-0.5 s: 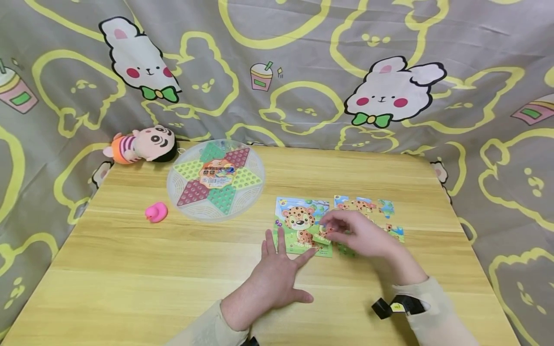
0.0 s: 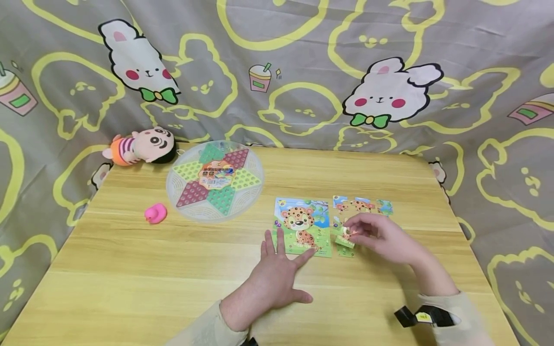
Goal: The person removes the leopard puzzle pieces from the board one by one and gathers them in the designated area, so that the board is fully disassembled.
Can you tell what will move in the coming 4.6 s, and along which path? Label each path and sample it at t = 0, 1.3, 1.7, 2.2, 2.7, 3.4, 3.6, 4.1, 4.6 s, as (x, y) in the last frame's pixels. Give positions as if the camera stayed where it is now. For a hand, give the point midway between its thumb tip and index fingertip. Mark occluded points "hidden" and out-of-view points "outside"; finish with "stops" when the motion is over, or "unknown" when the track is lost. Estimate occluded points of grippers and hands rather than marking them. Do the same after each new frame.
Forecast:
leopard body puzzle piece: (345, 240) (372, 249) stops
right hand: (350, 235) (373, 248) (373, 249) (366, 244) (327, 240) (316, 241) (316, 242) (319, 242) (329, 236)

